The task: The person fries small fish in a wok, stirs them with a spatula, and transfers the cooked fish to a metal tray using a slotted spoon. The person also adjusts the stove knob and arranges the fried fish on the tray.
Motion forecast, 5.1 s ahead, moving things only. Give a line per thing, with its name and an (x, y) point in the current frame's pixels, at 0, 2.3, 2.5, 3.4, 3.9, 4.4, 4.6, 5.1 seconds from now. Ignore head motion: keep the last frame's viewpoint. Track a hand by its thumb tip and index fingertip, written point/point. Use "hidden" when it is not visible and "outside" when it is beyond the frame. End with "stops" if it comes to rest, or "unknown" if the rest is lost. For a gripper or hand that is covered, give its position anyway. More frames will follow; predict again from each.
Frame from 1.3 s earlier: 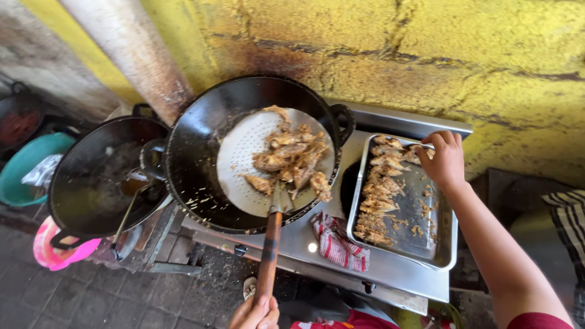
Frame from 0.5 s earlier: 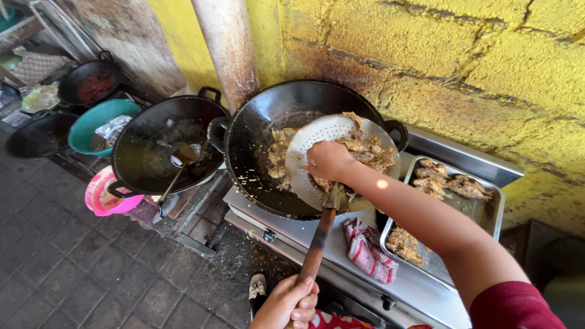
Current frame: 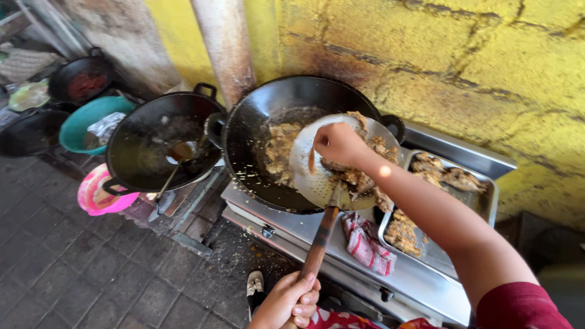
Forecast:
slotted metal spoon with wooden handle: (343, 166) (320, 156) (326, 152) (337, 160) (340, 161) (326, 158) (322, 161) (320, 160)
small fried fish: (312, 161) (475, 194) (476, 190) hidden hidden hidden hidden hidden
small fried fish: (359, 166) (359, 166) (359, 166) (363, 173) (394, 148) (458, 179) (446, 185) (459, 186)
left hand: (311, 277)/(313, 287) (282, 275)/(288, 285) (291, 273)/(298, 282) (304, 274)/(310, 286) (299, 274)/(306, 285) (283, 271)/(288, 280) stops
right hand: (316, 146)/(315, 147) (474, 200)/(476, 195) (474, 197)/(480, 188) (379, 167)/(370, 159) (416, 140)/(413, 130) (466, 177)/(460, 174) (446, 190)/(444, 188) (463, 194)/(464, 188)

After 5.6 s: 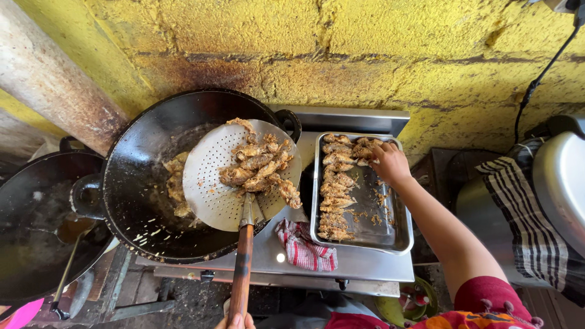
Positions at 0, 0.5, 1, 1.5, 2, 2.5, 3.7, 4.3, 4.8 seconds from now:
slotted metal spoon with wooden handle: (242, 178) (249, 178) (251, 182) (256, 182) (257, 177) (244, 176) (243, 177) (248, 174) (262, 180)
small fried fish: (265, 173) (265, 173) (273, 178) (274, 168) (311, 140) (358, 154) (366, 170) (364, 165) (364, 175)
left hand: (241, 311)/(248, 315) (246, 315)/(257, 322) (251, 317)/(262, 325) (252, 315)/(262, 323) (249, 313)/(261, 320) (238, 308)/(248, 313) (235, 308)/(245, 308) (241, 312)/(251, 318) (253, 312)/(264, 321)
right hand: (371, 165)/(376, 158) (345, 150)/(348, 143) (297, 165)/(291, 155) (277, 150)/(283, 147) (327, 119)/(332, 116) (370, 154)/(370, 150) (371, 174)/(375, 164) (368, 169)/(373, 156) (317, 210)/(314, 189)

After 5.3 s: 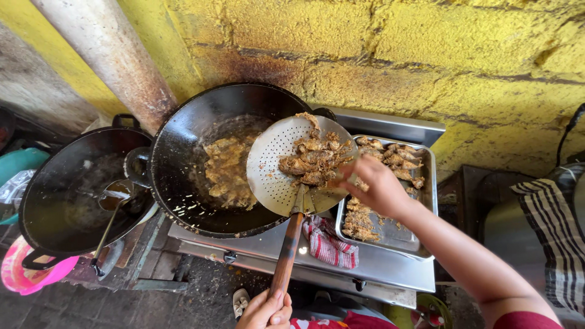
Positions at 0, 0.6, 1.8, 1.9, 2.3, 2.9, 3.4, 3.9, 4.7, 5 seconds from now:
small fried fish: (355, 183) (411, 168) (398, 175) (398, 175) (390, 171) hidden hidden hidden hidden hidden
small fried fish: hidden hidden hidden hidden hidden (334, 154) (351, 144) (403, 176) (402, 180) (402, 180)
left hand: (278, 293)/(287, 303) (267, 291)/(272, 299) (268, 292)/(274, 300) (268, 293)/(274, 301) (273, 295)/(281, 304) (284, 298)/(290, 309) (280, 300)/(287, 310) (265, 294)/(272, 302) (267, 297)/(273, 303) (273, 299)/(281, 305)
right hand: (341, 187)/(343, 172) (405, 158)/(409, 155) (395, 177)/(397, 173) (394, 177)/(395, 172) (393, 165)/(394, 157) (337, 165)/(337, 153) (368, 151)/(373, 144) (416, 183)/(418, 176) (416, 189)/(416, 175) (404, 169)/(408, 163)

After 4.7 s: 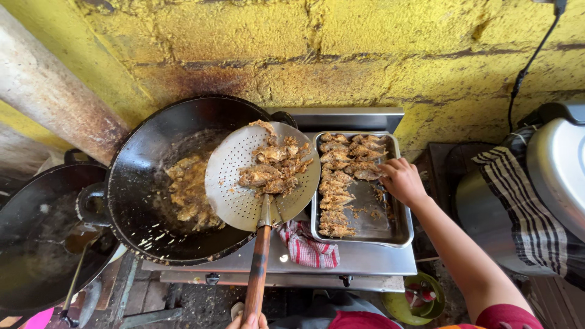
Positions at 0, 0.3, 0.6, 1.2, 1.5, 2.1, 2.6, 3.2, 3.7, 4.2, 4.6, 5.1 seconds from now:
slotted metal spoon with wooden handle: (262, 179) (270, 180) (290, 179) (310, 181) (310, 182) (280, 176) (279, 179) (280, 175) (278, 176) (286, 178) (300, 179) (308, 180)
small fried fish: (291, 146) (291, 146) (316, 152) (341, 157) (346, 156) (388, 175) (369, 197) (372, 182) (366, 178) (362, 180) hidden hidden
left hand: (255, 314)/(261, 319) (258, 317)/(268, 321) (270, 318)/(278, 326) (282, 318)/(289, 327) (282, 316)/(289, 325) (266, 316)/(276, 324) (266, 318)/(276, 326) (266, 313)/(275, 324) (266, 314)/(274, 323) (270, 314)/(278, 323) (279, 315)/(286, 323) (282, 312)/(288, 321)
right hand: (383, 180)/(380, 166) (365, 164)/(369, 157) (323, 161)/(324, 153) (342, 169)/(336, 146) (344, 166)/(338, 142) (389, 178)/(386, 158) (372, 193)/(371, 181) (378, 192)/(375, 175) (371, 192)/(370, 175) (369, 172)/(370, 159) (323, 176)/(327, 170) (326, 175)/(330, 171)

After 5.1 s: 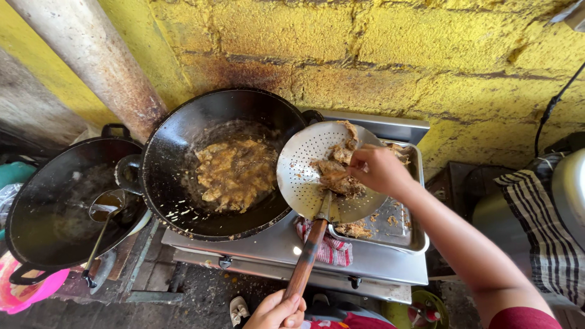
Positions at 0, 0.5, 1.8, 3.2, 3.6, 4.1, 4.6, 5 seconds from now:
slotted metal spoon with wooden handle: (333, 175) (306, 169) (299, 168) (327, 171) (335, 173) (326, 173) (307, 166) (306, 169)
small fried fish: (351, 170) (407, 177) (385, 194) hidden hidden hidden hidden hidden
small fried fish: (349, 130) (349, 130) (349, 130) (349, 130) (363, 123) (384, 139) (390, 190) (383, 190)
left hand: (296, 297)/(300, 307) (281, 299)/(287, 308) (269, 299)/(276, 305) (290, 299)/(297, 307) (297, 298)/(302, 307) (290, 300)/(296, 309) (274, 298)/(282, 301) (272, 300)/(279, 308)
right hand: (352, 171)/(356, 168) (424, 169)/(428, 165) (384, 202)/(391, 192) (357, 161)/(362, 155) (350, 155)/(354, 150) (391, 143)/(390, 138) (390, 189)/(389, 189) (384, 188)/(384, 186)

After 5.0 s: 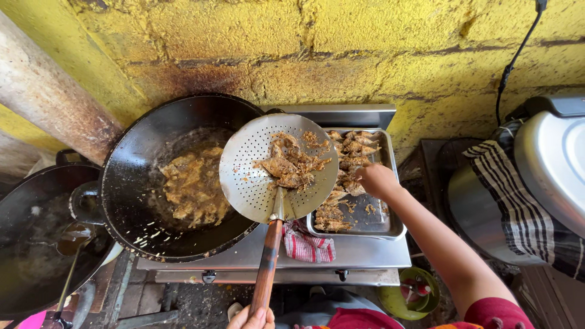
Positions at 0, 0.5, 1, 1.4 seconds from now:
slotted metal spoon with wooden handle: (279, 172) (280, 173) (292, 171) (311, 175)
left hand: (259, 310)/(267, 317) (260, 306)/(262, 310) (270, 309)/(279, 316) (282, 309)/(289, 317)
right hand: (358, 181)/(358, 179) (355, 189)/(357, 187) (364, 161)/(365, 155) (295, 169)/(297, 159)

